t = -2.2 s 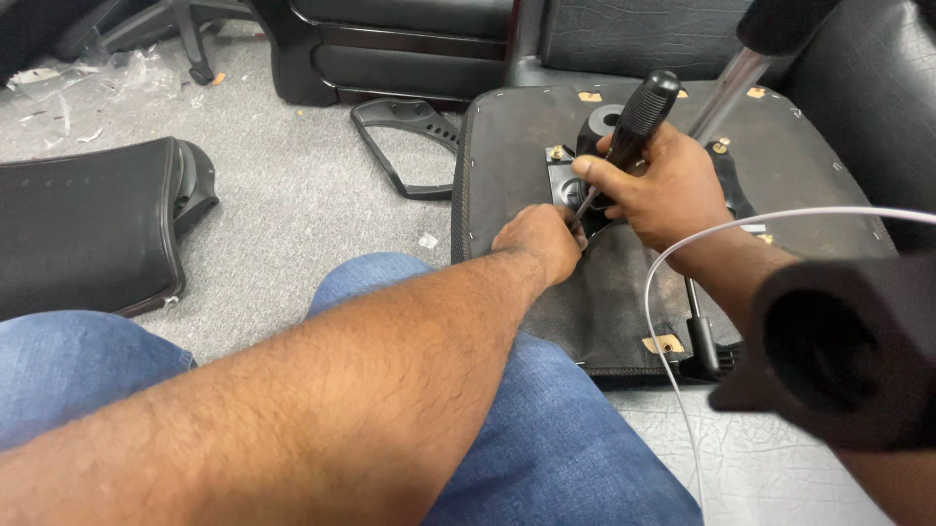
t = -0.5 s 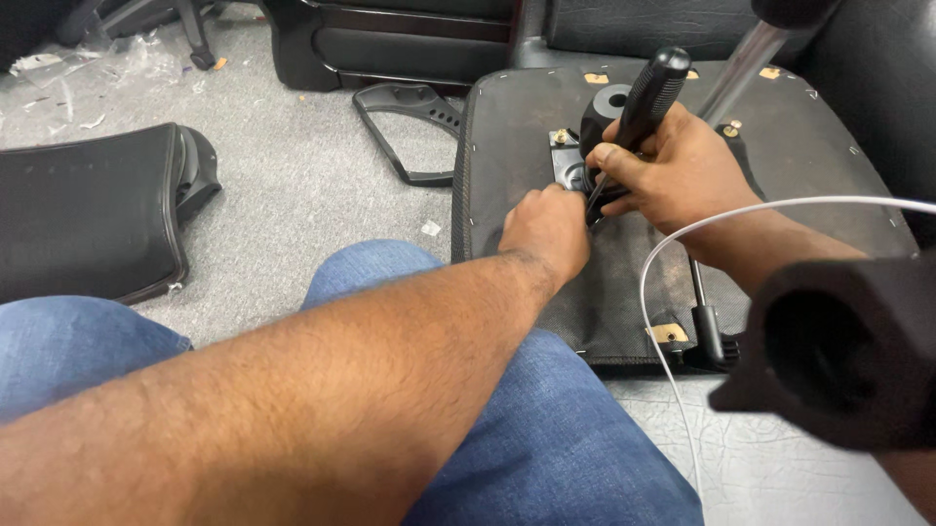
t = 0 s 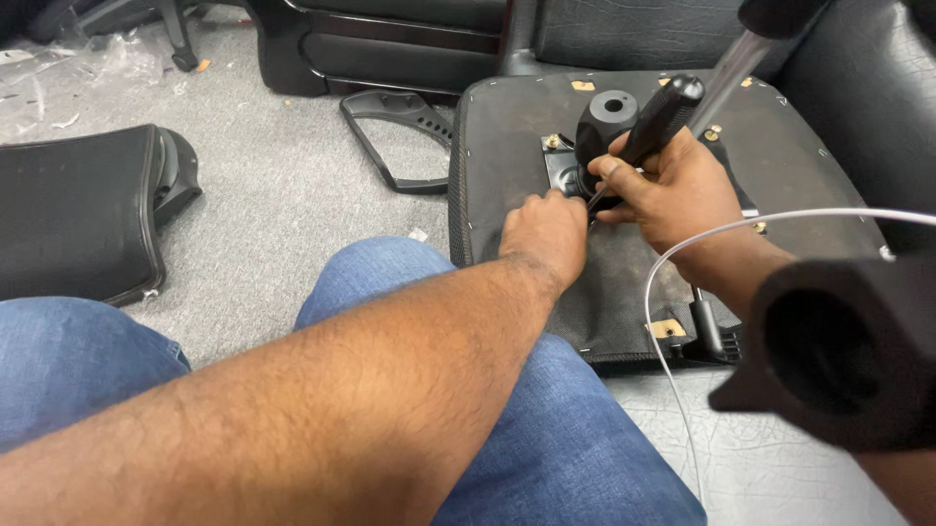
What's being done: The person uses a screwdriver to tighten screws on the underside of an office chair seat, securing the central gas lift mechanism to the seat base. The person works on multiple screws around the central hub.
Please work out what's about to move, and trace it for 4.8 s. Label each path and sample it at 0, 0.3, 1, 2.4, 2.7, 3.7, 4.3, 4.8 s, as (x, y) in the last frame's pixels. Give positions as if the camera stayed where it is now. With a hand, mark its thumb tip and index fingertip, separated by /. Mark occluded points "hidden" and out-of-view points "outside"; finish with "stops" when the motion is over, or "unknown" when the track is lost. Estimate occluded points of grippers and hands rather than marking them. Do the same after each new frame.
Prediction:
black-handled screwdriver: (651, 131) (646, 140) (635, 111) (655, 126) (653, 127) (655, 129) (658, 124) (674, 136)
left hand: (568, 234)/(571, 220) (569, 226)/(568, 223) (582, 226)/(581, 218) stops
right hand: (603, 165)/(616, 153) (605, 168)/(616, 158) (609, 148)/(614, 129) (610, 160)/(628, 134) (611, 172)/(621, 145) (604, 162)/(625, 134) (610, 160)/(639, 131) (620, 168)/(632, 153)

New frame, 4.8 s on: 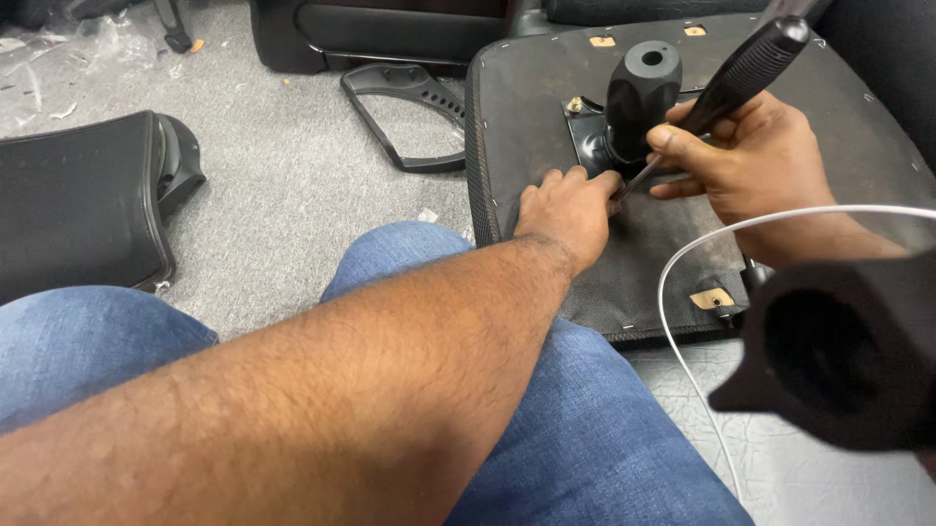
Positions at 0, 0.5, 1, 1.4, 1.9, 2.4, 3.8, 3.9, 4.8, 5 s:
black-handled screwdriver: (721, 95) (727, 105) (711, 90) (718, 98) (692, 91) (727, 92) (719, 122) (729, 107) (695, 86) (710, 86)
right hand: (659, 135)/(670, 118) (660, 136)/(677, 131) (679, 129)/(692, 89) (663, 129)/(668, 101) (655, 138)/(659, 105) (668, 136)/(679, 104) (662, 148)/(652, 117) (669, 135)/(669, 120) (657, 131)/(661, 80) (659, 132)/(672, 100)

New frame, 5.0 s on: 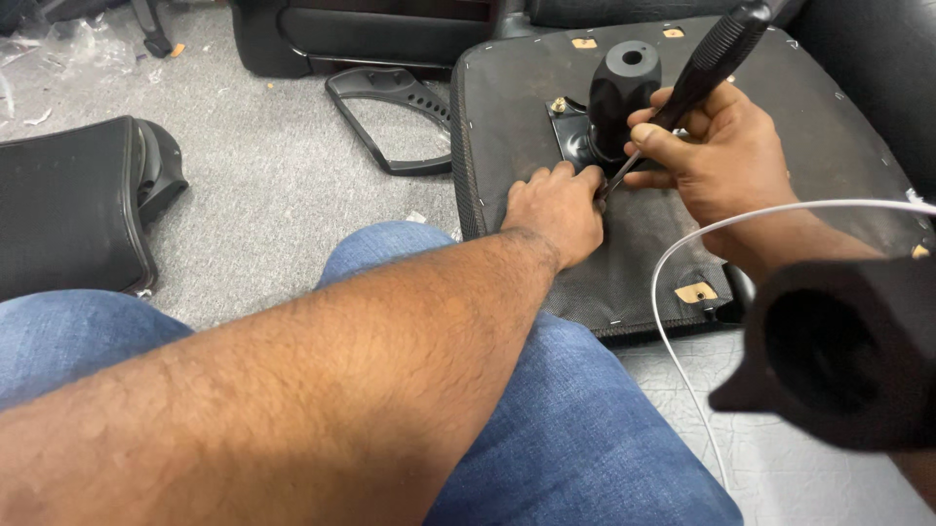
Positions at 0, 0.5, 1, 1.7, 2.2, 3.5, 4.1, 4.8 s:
black-handled screwdriver: (692, 85) (685, 84) (675, 78) (674, 77) (700, 75) (657, 88) (672, 83) (651, 95)
right hand: (643, 131)/(655, 99) (638, 129)/(644, 102) (633, 111)/(642, 94) (648, 115)/(647, 91) (654, 108)/(668, 77) (631, 126)/(630, 87) (631, 124)/(636, 71) (617, 141)/(603, 108)

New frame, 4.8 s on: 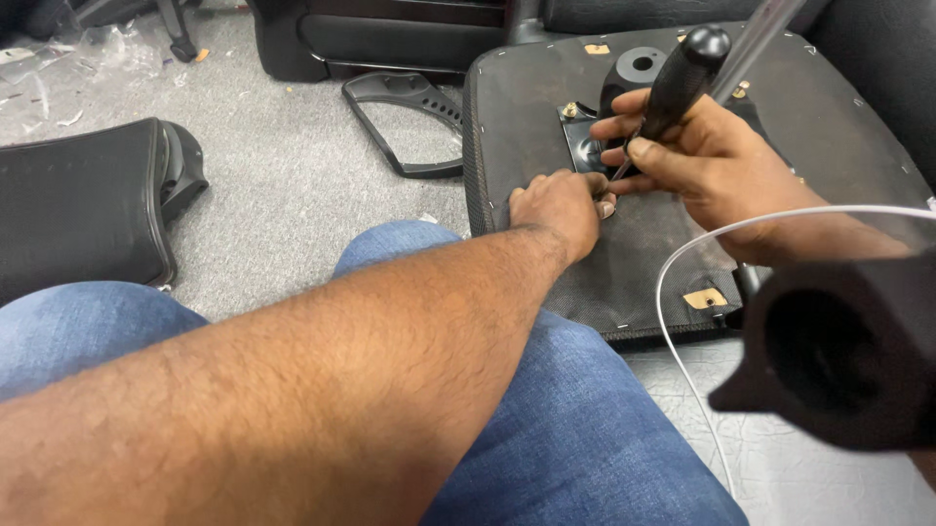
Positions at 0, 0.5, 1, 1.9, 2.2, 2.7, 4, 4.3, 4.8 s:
black-handled screwdriver: (667, 99) (676, 92) (657, 87) (674, 92) (645, 95) (667, 89) (659, 93) (646, 115) (650, 93)
right hand: (632, 144)/(618, 112) (627, 129)/(620, 104) (613, 131)/(622, 104) (649, 123)/(656, 93) (612, 130)/(623, 111) (613, 131)/(628, 117) (619, 121)/(639, 89) (629, 161)/(608, 115) (615, 141)/(617, 92)

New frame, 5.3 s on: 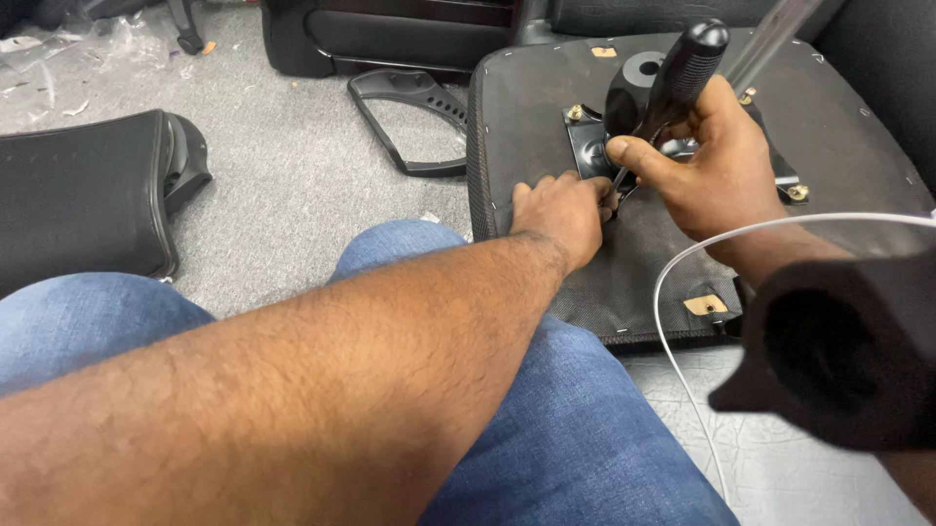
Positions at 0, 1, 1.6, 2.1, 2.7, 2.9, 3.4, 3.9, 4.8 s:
black-handled screwdriver: (667, 99) (674, 96) (680, 103) (674, 105) (670, 102) (653, 116) (680, 113) (693, 107) (703, 110)
right hand: (618, 146)/(643, 105) (632, 135)/(646, 95) (653, 134)/(664, 97) (639, 137)/(649, 105) (628, 143)/(657, 113) (627, 157)/(632, 106) (642, 143)/(654, 105) (655, 146)/(666, 107) (658, 145)/(671, 108)

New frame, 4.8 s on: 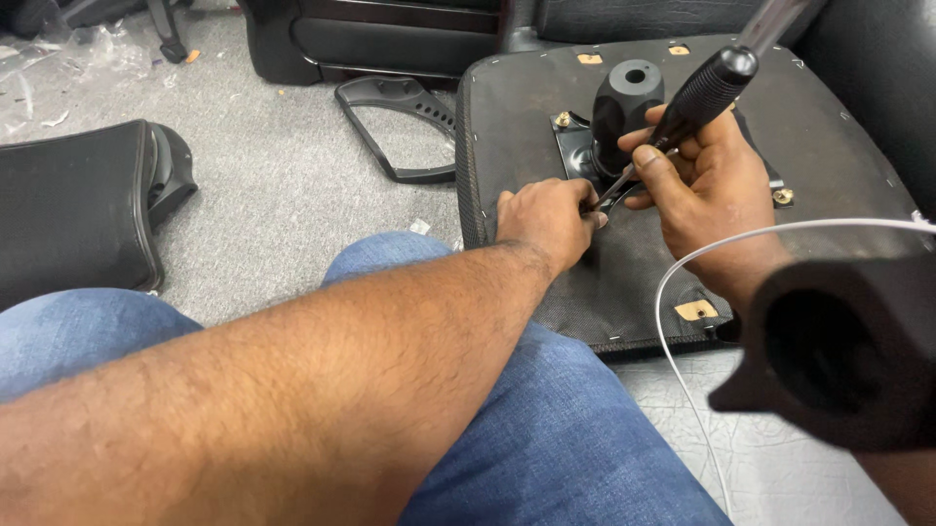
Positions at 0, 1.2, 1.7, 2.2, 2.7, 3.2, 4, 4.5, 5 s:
black-handled screwdriver: (684, 118) (665, 113) (643, 116) (651, 119) (660, 115) (678, 123) (639, 133) (633, 114) (632, 100)
right hand: (641, 154)/(653, 116) (628, 137)/(639, 121) (605, 152)/(620, 129) (610, 146)/(607, 130) (615, 153)/(622, 133) (629, 157)/(645, 145) (617, 168)/(607, 127) (608, 158)/(610, 133) (606, 140)/(615, 109)

